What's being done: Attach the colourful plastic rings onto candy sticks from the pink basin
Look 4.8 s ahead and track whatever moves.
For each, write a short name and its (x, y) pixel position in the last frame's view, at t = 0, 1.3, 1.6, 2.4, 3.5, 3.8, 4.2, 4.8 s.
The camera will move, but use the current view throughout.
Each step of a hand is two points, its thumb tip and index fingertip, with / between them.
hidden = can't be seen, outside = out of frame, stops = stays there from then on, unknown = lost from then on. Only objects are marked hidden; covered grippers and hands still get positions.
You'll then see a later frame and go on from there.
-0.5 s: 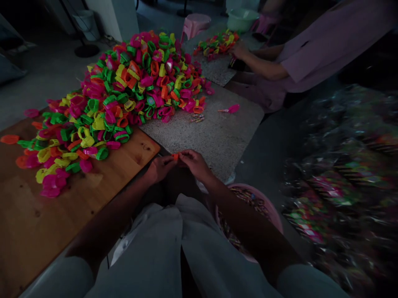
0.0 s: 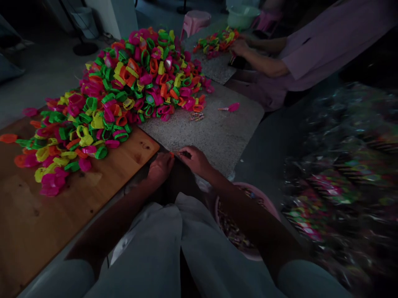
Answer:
orange plastic ring: (172, 155) (171, 153) (172, 153) (218, 108) stops
pink plastic ring: hidden hidden hidden hidden (179, 148) (172, 150) (165, 152) (164, 156)
striped candy stick: (178, 154) hidden hidden hidden (222, 117) stops
left hand: (173, 158)/(172, 160) (175, 155)/(176, 154) (175, 155)/(177, 154) (170, 115)/(166, 113) (180, 153)/(176, 151) (172, 153)/(170, 152) (162, 154)/(170, 145) (163, 158)/(164, 148)
right hand: (180, 155)/(179, 154) (179, 154)/(174, 153) (178, 156)/(176, 155) (220, 113)/(218, 110) (197, 147)/(194, 142) (194, 152)/(191, 152) (195, 154)/(194, 154) (173, 155)/(175, 155)

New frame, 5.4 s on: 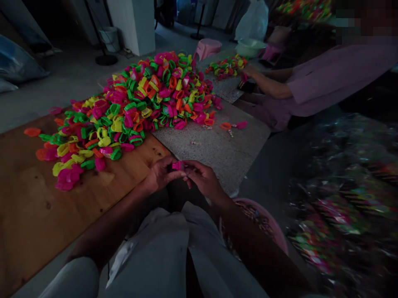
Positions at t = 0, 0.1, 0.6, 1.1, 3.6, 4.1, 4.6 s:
pink plastic ring: (178, 166) (178, 165) (173, 162) (171, 165) (76, 242) (100, 208) (123, 185)
left hand: (186, 173)/(178, 170) (185, 172)/(179, 167) (176, 164)/(174, 163) (178, 172)/(173, 168) (83, 233)/(106, 213) (109, 216)/(110, 200) (130, 194)/(131, 181)
right hand: (185, 169)/(181, 164) (184, 170)/(181, 167) (185, 168)/(182, 164) (178, 167)/(175, 161) (70, 234)/(81, 235) (113, 199)/(116, 190) (133, 182)/(133, 178)

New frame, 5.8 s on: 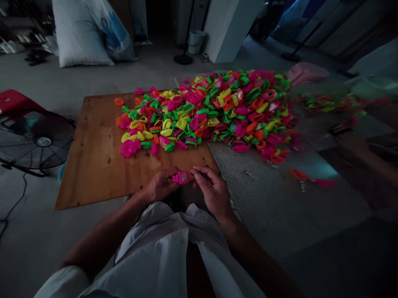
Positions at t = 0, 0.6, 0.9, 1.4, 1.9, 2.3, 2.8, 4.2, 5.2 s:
pink plastic ring: (182, 178) (186, 175) (186, 176) (183, 178) (181, 183) (179, 185) (182, 187) hidden (287, 170)
striped candy stick: (197, 172) (195, 171) (195, 172) (195, 177) (195, 179) (195, 182) (196, 184) hidden (291, 182)
left hand: (183, 183)/(184, 182) (188, 183)/(188, 183) (190, 184)/(188, 184) (187, 183)/(183, 181) (186, 187)/(183, 186) (184, 189)/(181, 189) (185, 191)/(184, 189) (200, 185)/(201, 179) (206, 179)/(203, 166)
right hand: (195, 174)/(192, 169) (193, 171)/(191, 167) (194, 172)/(192, 168) (190, 178)/(187, 175) (189, 178)/(187, 177) (187, 182)/(184, 182) (188, 185)/(186, 186) (272, 159)/(272, 156) (210, 171)/(205, 177)

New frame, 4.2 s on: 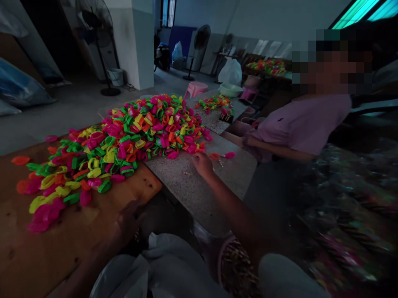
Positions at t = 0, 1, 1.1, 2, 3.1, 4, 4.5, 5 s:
pink plastic ring: hidden (134, 202) (133, 203) (129, 206) (113, 210) (120, 206) (122, 211) (123, 218)
striped candy stick: hidden hidden hidden hidden (127, 204) (135, 199) (131, 204) (136, 207)
left hand: (144, 213)/(145, 206) (136, 209)/(134, 196) (134, 211)/(132, 199) (125, 215)/(127, 211) (110, 214)/(116, 208) (123, 210)/(125, 207) (126, 213)/(127, 216) (128, 221)/(122, 227)
right hand: (193, 158)/(194, 155) (136, 200)/(139, 206) (135, 198)/(137, 206) (140, 190)/(144, 198) (124, 209)/(123, 206) (131, 202)/(133, 200) (126, 207)/(130, 202) (126, 211)/(127, 209)

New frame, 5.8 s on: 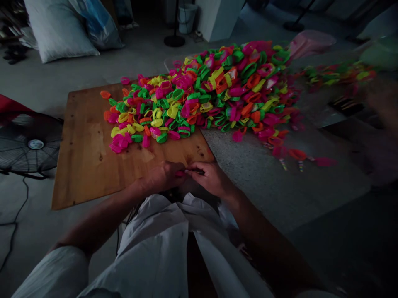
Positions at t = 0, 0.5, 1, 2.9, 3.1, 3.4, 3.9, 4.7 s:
pink plastic ring: (237, 136) (237, 136) (237, 136) (237, 136) (237, 136) (234, 133) (223, 132) (214, 139)
left hand: (182, 177)/(182, 176) (183, 178)/(183, 178) (184, 180)/(183, 180) (152, 135)/(152, 131) (154, 137)/(155, 130) (153, 139)/(152, 137) (154, 140)/(153, 134) (155, 144)/(160, 137)

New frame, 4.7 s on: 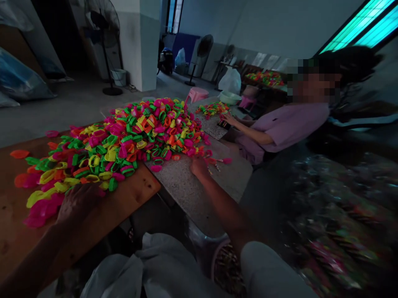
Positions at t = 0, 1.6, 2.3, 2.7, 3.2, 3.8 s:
pink plastic ring: hidden (105, 209) (119, 209) (123, 211) (125, 213) (121, 218)
striped candy stick: hidden (180, 165) (126, 208) (129, 208) (134, 208) (132, 213)
left hand: (96, 194)/(101, 185) (109, 206)/(110, 200) (118, 209)/(124, 203) (118, 213)/(123, 208) (122, 214)/(125, 214) (127, 220)/(126, 217)
right hand: (194, 163)/(194, 158) (174, 165)/(178, 170) (120, 211)/(123, 208) (123, 211)/(125, 210) (127, 211)/(130, 210) (129, 217)/(128, 216)

